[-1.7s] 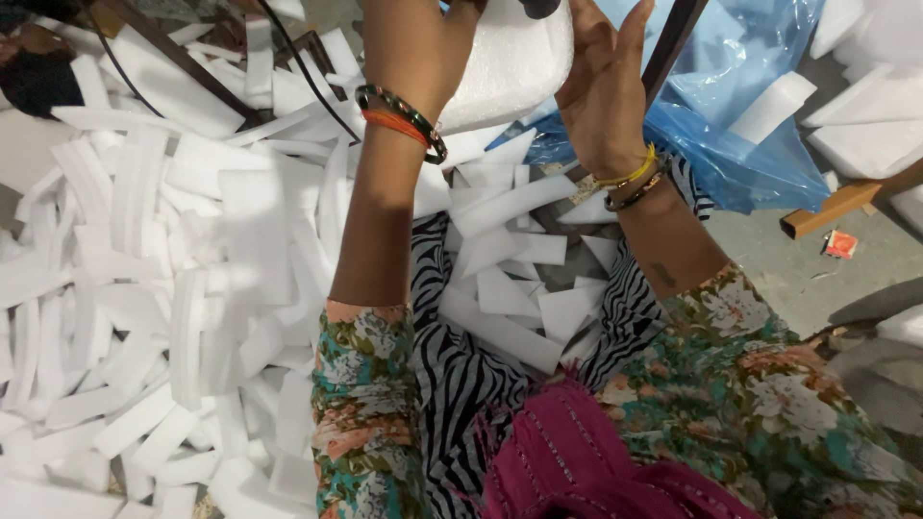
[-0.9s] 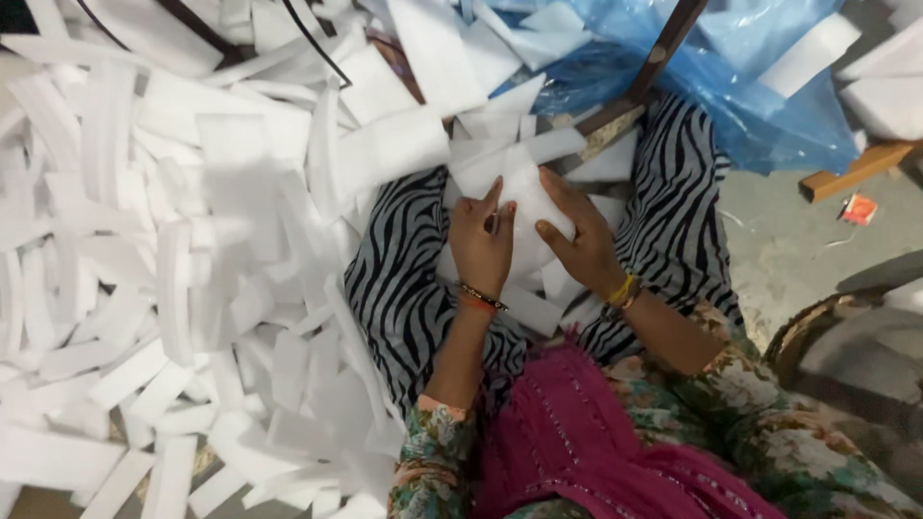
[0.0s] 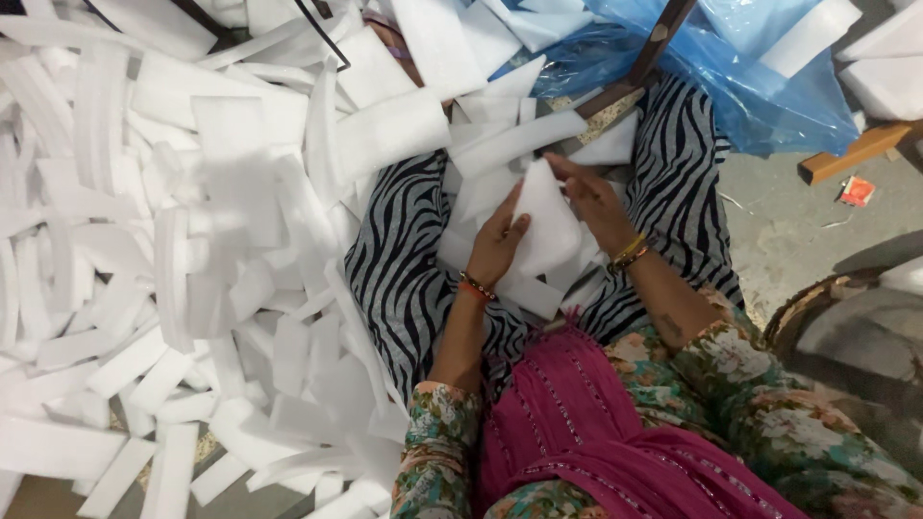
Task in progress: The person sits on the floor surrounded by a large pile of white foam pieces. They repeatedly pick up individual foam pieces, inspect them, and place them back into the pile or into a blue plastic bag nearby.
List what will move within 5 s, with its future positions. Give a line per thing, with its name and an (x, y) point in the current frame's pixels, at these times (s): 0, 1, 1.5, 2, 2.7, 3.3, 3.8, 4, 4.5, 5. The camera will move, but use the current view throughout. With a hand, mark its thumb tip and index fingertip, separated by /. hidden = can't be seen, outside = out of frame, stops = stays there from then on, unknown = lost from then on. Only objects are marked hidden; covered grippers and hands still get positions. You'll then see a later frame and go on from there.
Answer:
folded white foam corner piece: (545, 221) (561, 258) (615, 242) hidden hidden hidden hidden hidden hidden hidden
long white foam strip: (519, 143) (519, 143) (519, 143) (536, 127) (435, 219) (476, 185) (494, 175) (507, 176) (492, 225) (500, 241)
white foam triangle: (611, 144) (611, 144) (611, 144) (611, 144) (588, 160) (520, 198) (530, 186) (539, 176) (519, 199) (517, 193)
left hand: (533, 220)/(530, 193) (553, 243)/(555, 218) (523, 218)/(524, 210) (523, 156)/(506, 121) (486, 230)/(484, 221) (491, 195)/(496, 196) (500, 205)/(476, 189) (517, 210)/(492, 185) (481, 196)/(474, 177) (498, 202)/(479, 173)
right hand: (572, 178)/(551, 163) (585, 174)/(575, 183) (650, 178)/(641, 184) (642, 153)/(629, 146) (620, 186)/(595, 144) (536, 216)/(527, 184) (535, 208)/(547, 167) (547, 192)/(556, 159) (533, 213)/(529, 174) (533, 213)/(530, 168)

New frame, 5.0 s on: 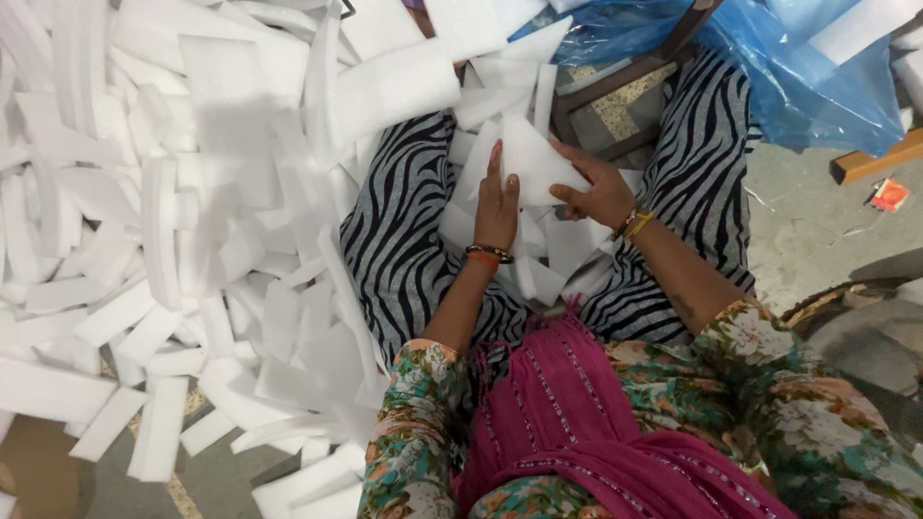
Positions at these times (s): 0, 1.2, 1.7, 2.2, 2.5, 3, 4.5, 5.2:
long white foam strip: (516, 216) (510, 207) (510, 211) (507, 212) (510, 210) (534, 190) (546, 207) (497, 209)
white foam triangle: (538, 167) (539, 175) (535, 174) (537, 176) (542, 179) (570, 141) (580, 163) (491, 160)
left hand: (515, 175)/(497, 144) (504, 171)/(494, 139) (496, 171)/(490, 137) (502, 175)/(492, 131) (505, 173)/(494, 128) (475, 129)/(522, 86) (551, 164)/(516, 105) (473, 175)/(504, 173)
right hand: (551, 191)/(552, 142) (546, 218)/(545, 143) (545, 217)/(544, 143) (545, 221)/(545, 147) (547, 220)/(551, 147) (571, 191)/(583, 115) (585, 216)/(591, 119) (605, 178)/(609, 159)

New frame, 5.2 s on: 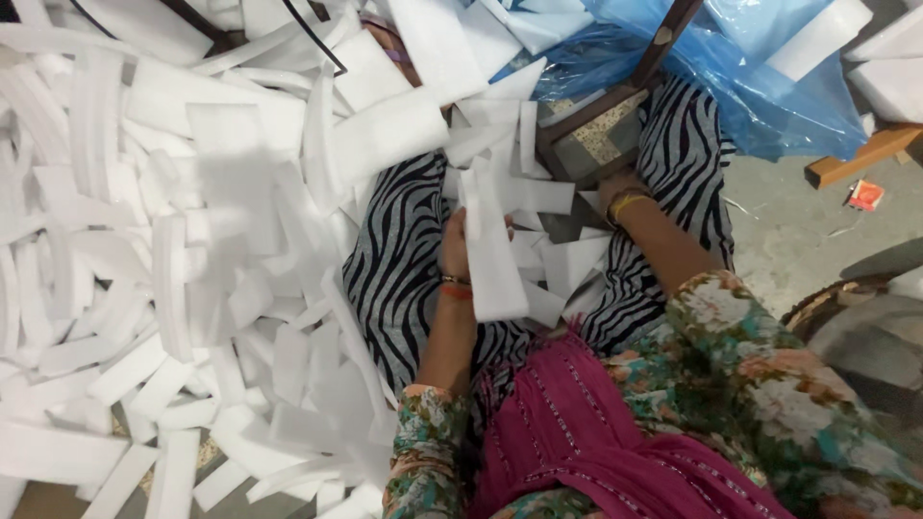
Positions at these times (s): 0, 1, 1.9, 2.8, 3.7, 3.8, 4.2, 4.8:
long white foam strip: (492, 242) (481, 179) (505, 239) (487, 227) (491, 238) (492, 238) (495, 244) (487, 240)
white foam triangle: (483, 195) (494, 150) (534, 253) (522, 260) stops
white foam triangle: (593, 200) (539, 213) (526, 188) (515, 197) stops
left hand: (466, 210)/(496, 206) (470, 207)/(456, 192) (481, 195)/(487, 188) (495, 204)/(470, 175) (486, 210)/(470, 175) (486, 211)/(469, 176) (486, 215)/(471, 177) (469, 213)/(479, 171)
right hand: (595, 202)/(597, 183) (542, 238)/(529, 213) (561, 193)/(570, 164) (533, 222)/(532, 179) (535, 220)/(530, 181) (535, 221)/(530, 182) (525, 245)/(522, 187) (529, 244)/(531, 185)

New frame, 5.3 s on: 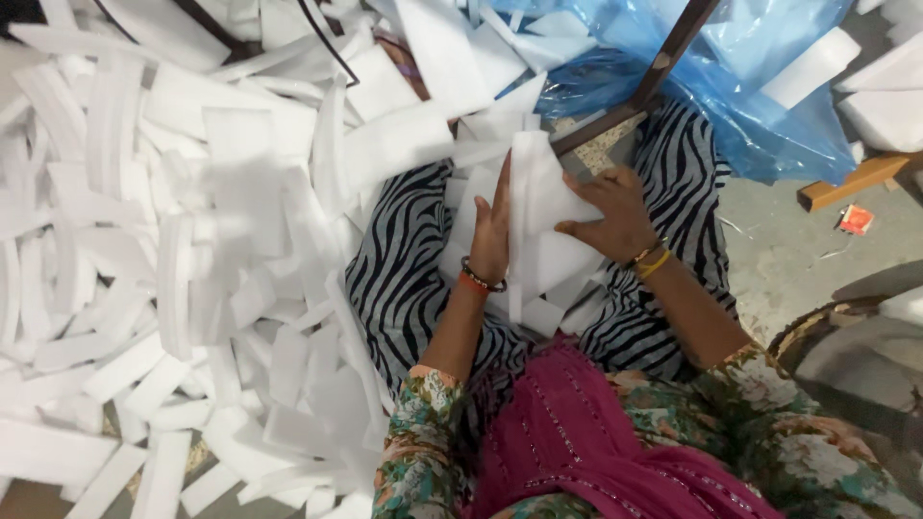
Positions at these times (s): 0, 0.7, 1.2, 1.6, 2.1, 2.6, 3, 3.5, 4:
long white foam strip: (521, 228) (573, 32) (576, 141) (550, 172) (519, 184) (512, 227) (516, 228) (569, 118) (532, 139)
white foam triangle: (557, 259) (627, 82) (621, 200) (585, 225) (545, 233) (562, 171) (563, 166) (540, 83) (489, 133)
white foam triangle: (554, 192) outside (634, 85) (594, 142) (531, 153) (542, 255) (542, 258) (555, 178) (489, 196)
left hand: (480, 195)/(513, 155) outside (534, 84)/(566, 5) (556, 165)/(541, 92) (537, 199)/(512, 154) (532, 233)/(516, 203) (528, 223)/(519, 204) (526, 210)/(527, 200) (473, 197)/(462, 181)
right hand: (558, 233)/(566, 178) (664, 19)/outside (646, 158)/(672, 49) (603, 203)/(623, 114) (546, 228)/(543, 178) (546, 267)/(527, 243) (548, 268)/(531, 242) (587, 222)/(594, 195) (563, 215)/(571, 188)

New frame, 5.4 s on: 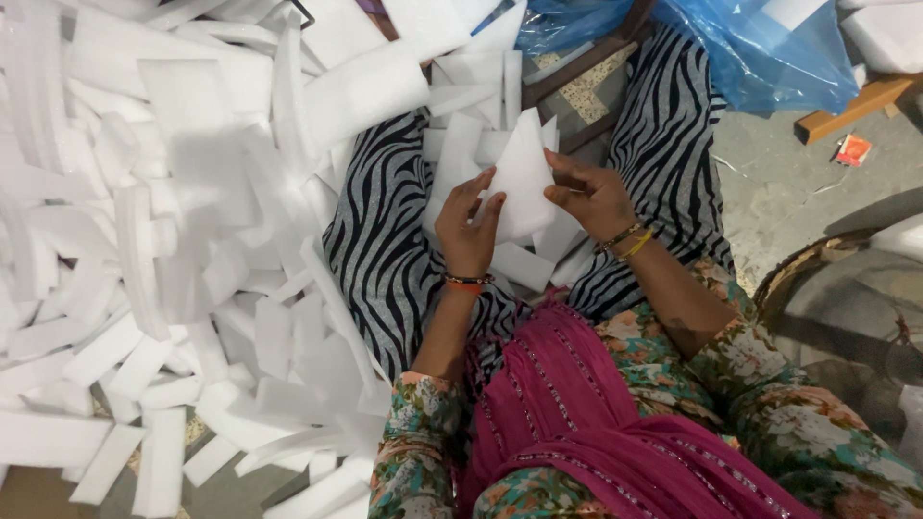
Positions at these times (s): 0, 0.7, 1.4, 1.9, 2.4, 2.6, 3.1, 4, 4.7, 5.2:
long white foam strip: (525, 180) (535, 169) (569, 89) outside (536, 26) (542, 96) (538, 174) (513, 210) (545, 205) (531, 174)
white foam triangle: (534, 166) (541, 157) (575, 73) outside (542, 8) (549, 79) (540, 162) (516, 202) (545, 202) (516, 182)
white foam triangle: (519, 195) (529, 184) (553, 108) outside (525, 22) (535, 104) (535, 185) (513, 217) (548, 210) (537, 158)
left hand: (502, 195)/(490, 170) (510, 185)/(508, 159) (531, 103)/(541, 68) unknown
right hand: (548, 193)/(547, 157) (560, 192)/(555, 153) (592, 128)/(576, 77) outside (620, 1)/outside (588, 105)/(580, 40) (561, 178)/(552, 135) (537, 258)/(527, 178) (565, 173)/(540, 163) (564, 167)/(550, 137)

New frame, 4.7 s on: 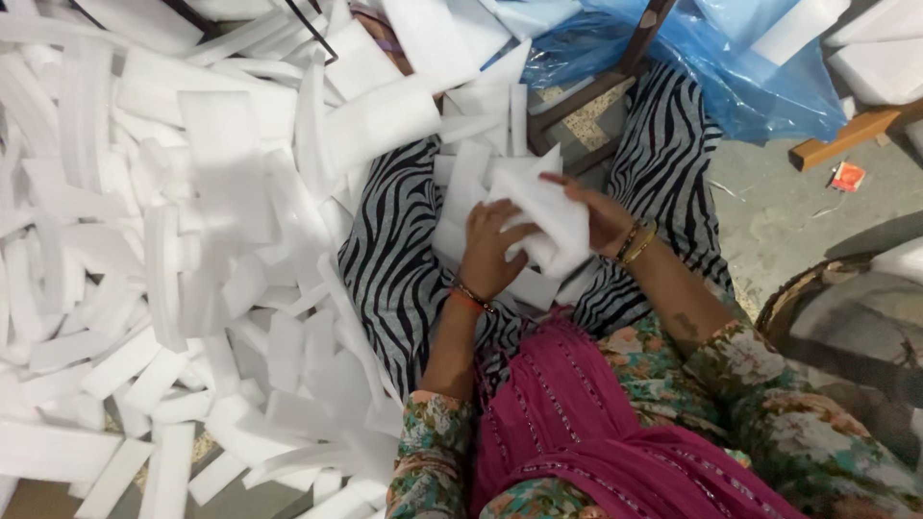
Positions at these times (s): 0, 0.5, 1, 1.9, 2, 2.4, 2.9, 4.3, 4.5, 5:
long white foam strip: (548, 219) (534, 189) (539, 173) outside outside (561, 105) (513, 190) hidden hidden hidden
white foam triangle: (548, 216) (520, 196) (536, 181) outside outside (561, 100) (513, 190) hidden hidden hidden
white foam triangle: (551, 223) (540, 174) (545, 158) outside outside (566, 97) (517, 187) hidden hidden hidden
left hand: (518, 252)/(532, 230) (515, 218)/(492, 181) (514, 195)/(502, 158) unknown
right hand: (567, 189)/(543, 179) (566, 183)/(552, 154) (577, 164)/(556, 127) outside outside (549, 163)/(601, 57) (531, 242)/(518, 196) (695, 148)/(680, 118) (731, 110)/(710, 66) (545, 207)/(579, 145)

